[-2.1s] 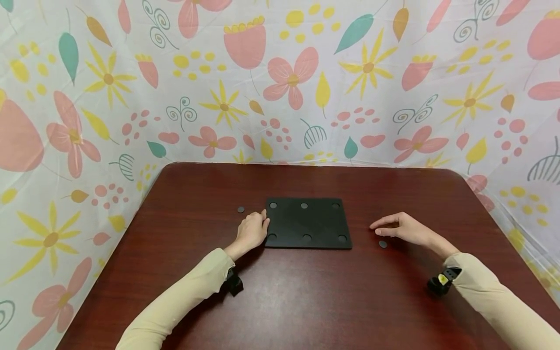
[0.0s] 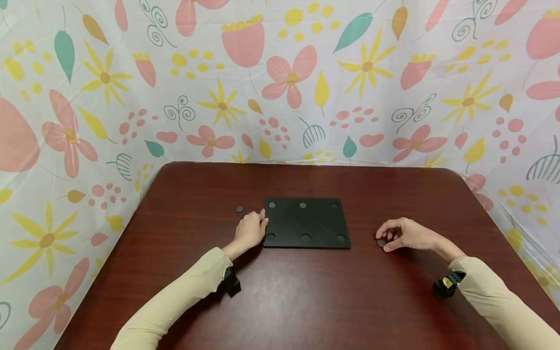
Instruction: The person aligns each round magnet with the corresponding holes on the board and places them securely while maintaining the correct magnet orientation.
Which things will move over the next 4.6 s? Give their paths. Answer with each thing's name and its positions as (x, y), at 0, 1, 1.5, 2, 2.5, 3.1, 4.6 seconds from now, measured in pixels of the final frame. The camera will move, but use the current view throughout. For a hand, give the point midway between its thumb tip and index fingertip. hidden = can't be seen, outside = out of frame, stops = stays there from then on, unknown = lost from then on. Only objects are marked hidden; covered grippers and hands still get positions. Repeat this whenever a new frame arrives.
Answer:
round dark gray magnet: (382, 243) (381, 242) (378, 236) (374, 232) (371, 227) (367, 225) (358, 220)
right hand: (390, 244) (389, 243) (386, 236) (383, 233) (379, 229) (376, 227) (366, 222)

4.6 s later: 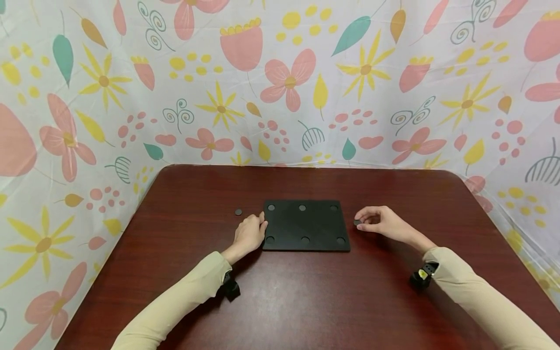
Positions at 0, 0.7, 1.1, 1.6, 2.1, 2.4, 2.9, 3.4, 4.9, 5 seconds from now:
round dark gray magnet: (357, 223) (352, 218) (350, 216) (347, 215) (345, 213) (342, 213) (341, 212) (339, 209) (334, 206) (334, 205)
right hand: (365, 224) (361, 220) (358, 218) (356, 217) (354, 216) (351, 216) (349, 213) (347, 210) (343, 208) (342, 208)

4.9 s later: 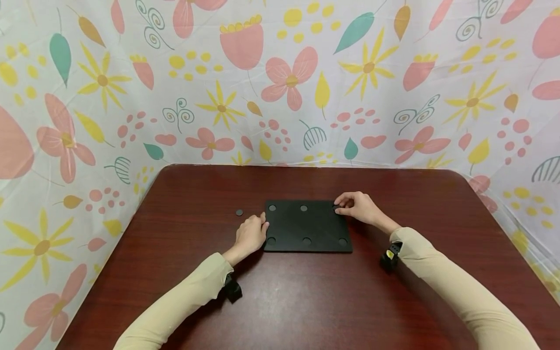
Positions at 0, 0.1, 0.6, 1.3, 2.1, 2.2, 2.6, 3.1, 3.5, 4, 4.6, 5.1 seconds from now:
left hand: (277, 218) (277, 218) (277, 218) (277, 218) (277, 221) (277, 221) (278, 219) (277, 219) (277, 218) (275, 217) (270, 215) (259, 211)

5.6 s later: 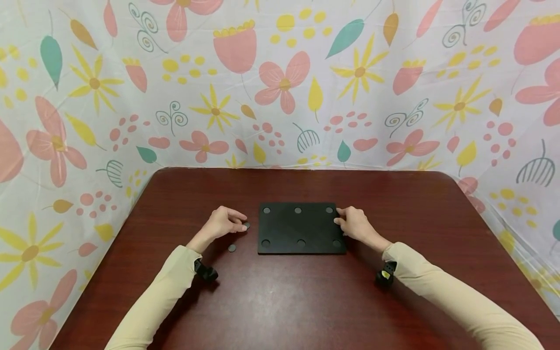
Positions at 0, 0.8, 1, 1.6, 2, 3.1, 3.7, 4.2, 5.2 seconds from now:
round dark gray magnet: (247, 226) (246, 226) (246, 225) (246, 226) (245, 225) (249, 221) (257, 226) (260, 229) (262, 235)
left hand: (255, 224) (256, 228) (256, 227) (256, 228) (255, 227) (260, 222) (269, 227) (271, 230) (273, 237)

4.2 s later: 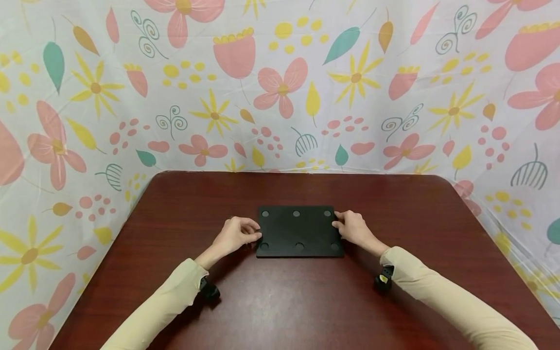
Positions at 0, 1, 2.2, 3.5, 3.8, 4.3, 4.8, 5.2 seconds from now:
round dark gray magnet: (258, 231) (261, 238) (262, 246) stops
left hand: (270, 233) (272, 240) (273, 248) (272, 243) (264, 232) (254, 223) (244, 218) (238, 216)

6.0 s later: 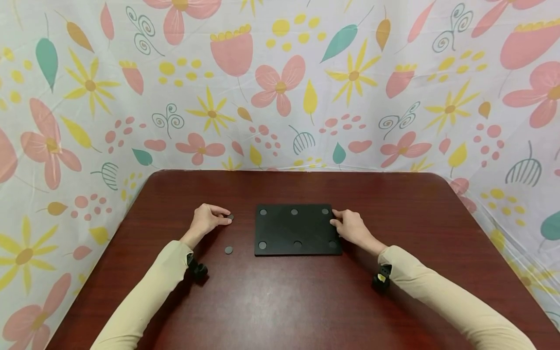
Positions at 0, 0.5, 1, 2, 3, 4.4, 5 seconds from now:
round dark gray magnet: (230, 217) (230, 217) (228, 215) (233, 217) (239, 221) (248, 229) (253, 230)
left hand: (240, 218) (240, 218) (238, 215) (244, 219) (250, 223) (260, 231) (264, 233)

